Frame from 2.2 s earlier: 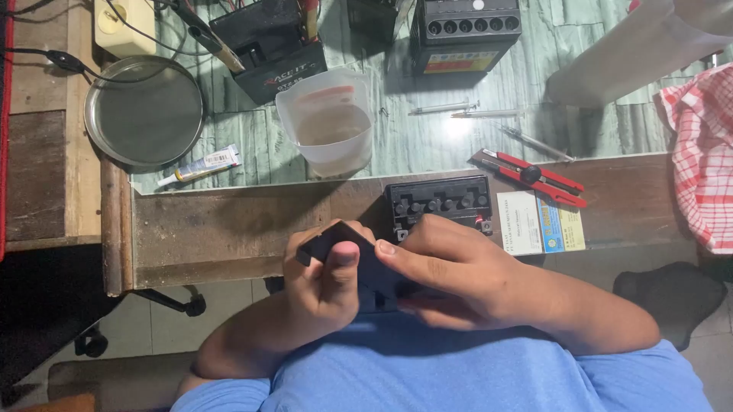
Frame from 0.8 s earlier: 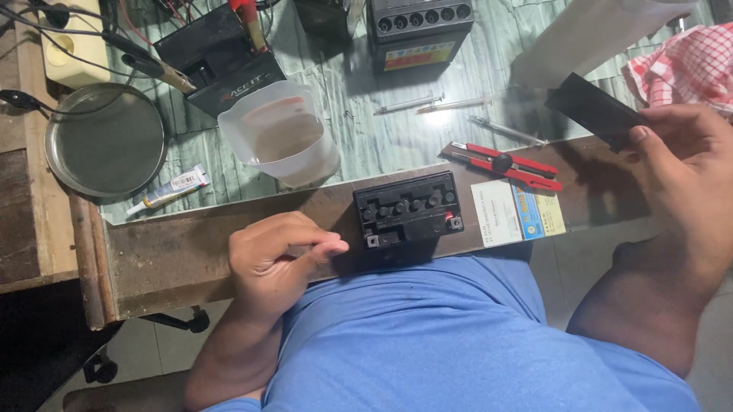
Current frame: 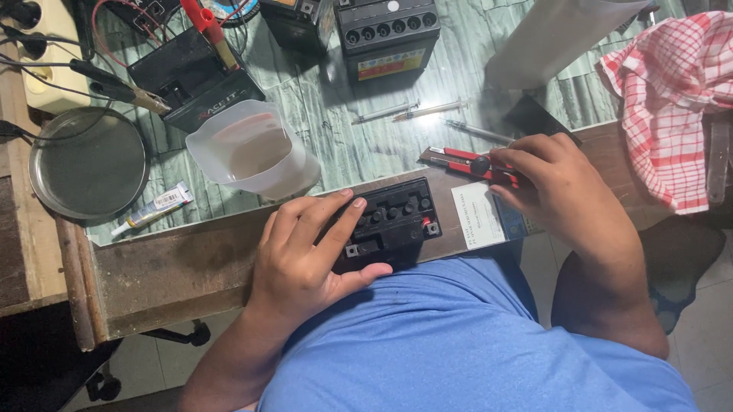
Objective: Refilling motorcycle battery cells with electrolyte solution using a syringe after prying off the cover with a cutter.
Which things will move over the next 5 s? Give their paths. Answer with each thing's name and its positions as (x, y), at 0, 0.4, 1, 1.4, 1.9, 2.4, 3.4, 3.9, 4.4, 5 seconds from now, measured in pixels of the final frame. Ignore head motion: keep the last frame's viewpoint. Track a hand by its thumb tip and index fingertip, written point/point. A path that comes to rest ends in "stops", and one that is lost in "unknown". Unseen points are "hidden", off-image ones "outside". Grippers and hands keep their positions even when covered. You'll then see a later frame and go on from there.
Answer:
red and white checked cloth: (667, 103) (667, 103) (667, 103) (667, 103) (668, 90) (619, 117) (580, 122) stops
blue T-handle screwdriver: hidden hidden hidden hidden hidden outside outside (703, 1) (620, 8) (620, 8)
left hand: (394, 268)/(359, 203) (399, 262)/(356, 204) (401, 254)/(353, 202) (400, 251)/(350, 206) (394, 257)/(349, 203) (389, 255)/(347, 209) (381, 257)/(343, 210) (380, 259)/(344, 211) stops
right hand: (494, 191)/(494, 155) (492, 186)/(492, 156) (493, 182)/(495, 156) (492, 181)/(493, 156) (660, 83)/(722, 4) (599, 146)/(593, 112) (638, 57)/(638, 43) (677, 66)/(672, 49) (638, 74)/(627, 49) (654, 63)/(644, 41)

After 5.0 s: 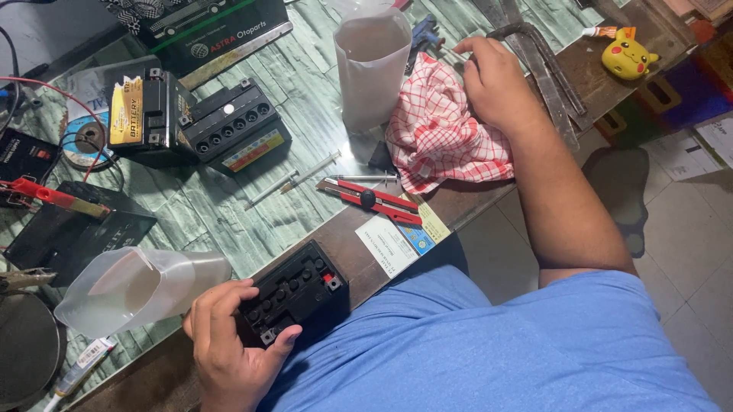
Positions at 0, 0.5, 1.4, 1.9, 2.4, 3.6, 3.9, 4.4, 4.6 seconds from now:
blue T-handle screwdriver: (425, 34) (425, 34) (449, 14) (458, 7) (465, 14) (442, 35) hidden hidden hidden
left hand: (296, 328)/(253, 293) (296, 326)/(252, 294) (296, 330)/(257, 293) (293, 338)/(256, 295) (296, 334)/(257, 294) (287, 343)/(251, 300) (283, 351)/(232, 303) (298, 344)/(233, 295) (299, 344)/(235, 294)
right hand: (472, 63)/(458, 49) (501, 64)/(492, 32) (459, 24)/(456, 27) (465, 21)/(472, 20) (480, 34)/(478, 16) (443, 145)/(436, 143) (387, 219)/(384, 216) (342, 251)/(331, 254) (319, 252)/(319, 250)

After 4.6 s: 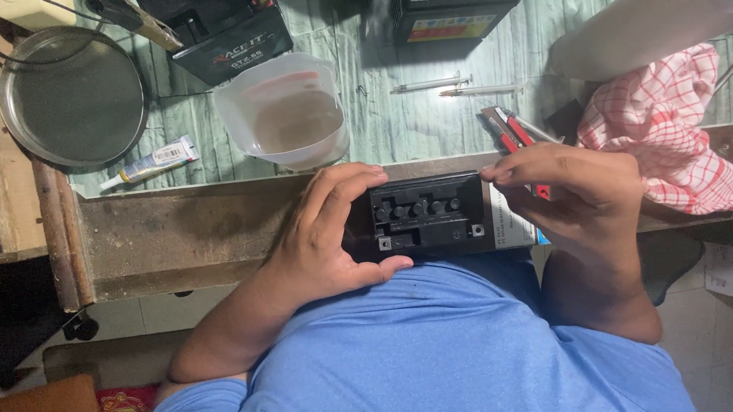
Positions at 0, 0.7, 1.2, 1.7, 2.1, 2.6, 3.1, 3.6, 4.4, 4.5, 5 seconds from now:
left hand: (413, 264)/(382, 178) (410, 261)/(382, 174) (411, 261)/(383, 173) (412, 260)/(382, 174) (407, 257)/(382, 173) (408, 262)/(380, 173) (400, 255)/(378, 177) (404, 249)/(380, 179) (404, 253)/(379, 177) stops
right hand: (491, 185)/(501, 184) (486, 180)/(485, 181) (497, 176)/(492, 170) (484, 177)/(486, 172) (423, 195)/(423, 181) (403, 191)/(420, 190) (394, 186)/(416, 203) (416, 180)/(433, 209) (404, 186)/(420, 204) (411, 189)/(426, 205) (394, 188)/(412, 208)

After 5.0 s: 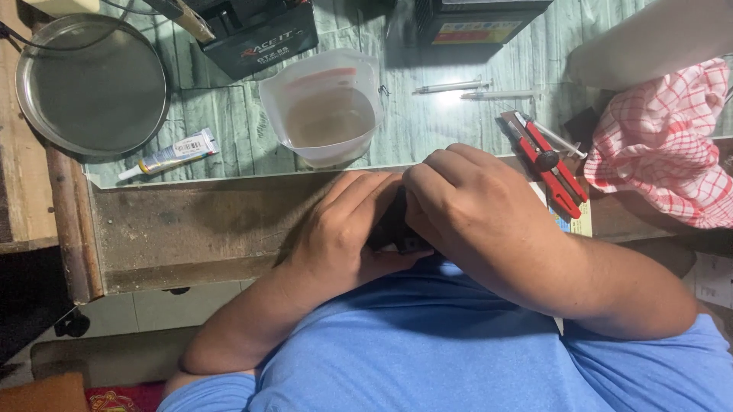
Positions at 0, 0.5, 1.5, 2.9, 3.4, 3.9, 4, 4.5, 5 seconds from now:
left hand: (431, 252)/(410, 175) (432, 251)/(409, 173) (446, 252)/(451, 192) (449, 263)/(445, 213) (435, 261)/(426, 224) (443, 261)/(439, 212) (446, 260)/(439, 212) (442, 251)/(457, 205) (430, 246)/(442, 195)
right hand: (421, 185)/(442, 205) (417, 187)/(439, 206) (556, 187)/(570, 181) (587, 143)/(584, 123) (562, 144)/(566, 121) (512, 231)/(505, 199) (514, 234)/(502, 200) (509, 234)/(501, 201) (504, 213)/(501, 205)

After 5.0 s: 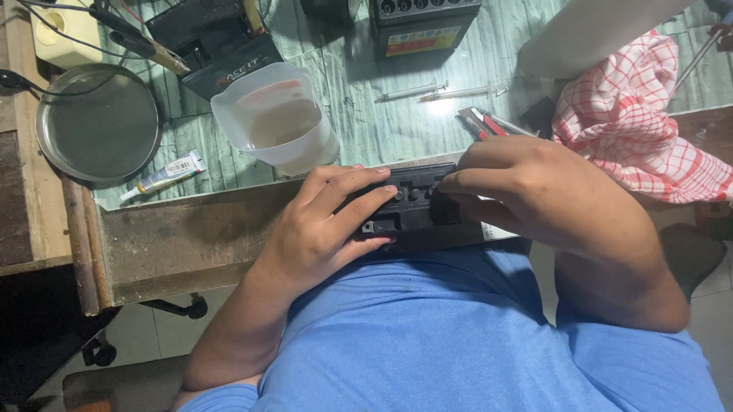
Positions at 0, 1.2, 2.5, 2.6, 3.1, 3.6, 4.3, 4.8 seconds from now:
thin clear syringe: (512, 126) (512, 126) (508, 122) (506, 123) (530, 114) (614, 176) (524, 174) (465, 181)
small black rubber cell cap: (441, 189) (503, 174) (470, 182) stops
left hand: (393, 238)/(389, 187) (398, 232)/(384, 178) (398, 234)/(382, 180) (399, 233)/(382, 180) (398, 241)/(377, 184) (405, 256)/(388, 215) (442, 178)/(456, 162) (426, 178)/(457, 162)
right hand: (452, 200)/(450, 193) (509, 179)/(512, 168) (529, 138)/(524, 123) (518, 138)/(517, 124) (543, 127)/(546, 123) (618, 196)/(620, 174) (506, 192)/(569, 154) (459, 203)/(484, 160)

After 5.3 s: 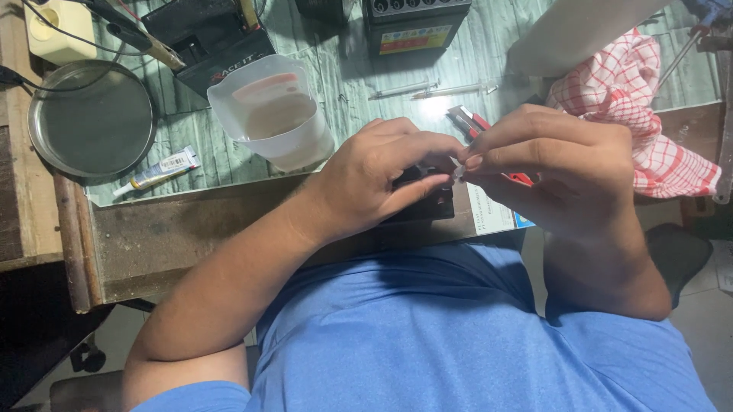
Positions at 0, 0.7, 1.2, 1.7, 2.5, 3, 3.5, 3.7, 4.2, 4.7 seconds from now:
thin clear syringe: (457, 169) (470, 164) (476, 162) (458, 165) stops
left hand: (449, 181)/(461, 152) (449, 181)/(462, 169) (447, 182)/(459, 168) (446, 182)/(453, 168) (446, 180)/(464, 154) (443, 184)/(455, 170) (448, 182)/(455, 173) (430, 177)/(460, 152) (445, 182)/(461, 154) (441, 181)/(462, 152)
right hand: (466, 173)/(478, 167) (485, 142)/(523, 132) (499, 139)/(543, 117) (457, 176)/(476, 169) (484, 143)/(500, 148) (461, 168)/(481, 167) (453, 174)/(478, 158) (461, 165)/(489, 149) (462, 159)/(487, 155) (465, 161)/(496, 161)

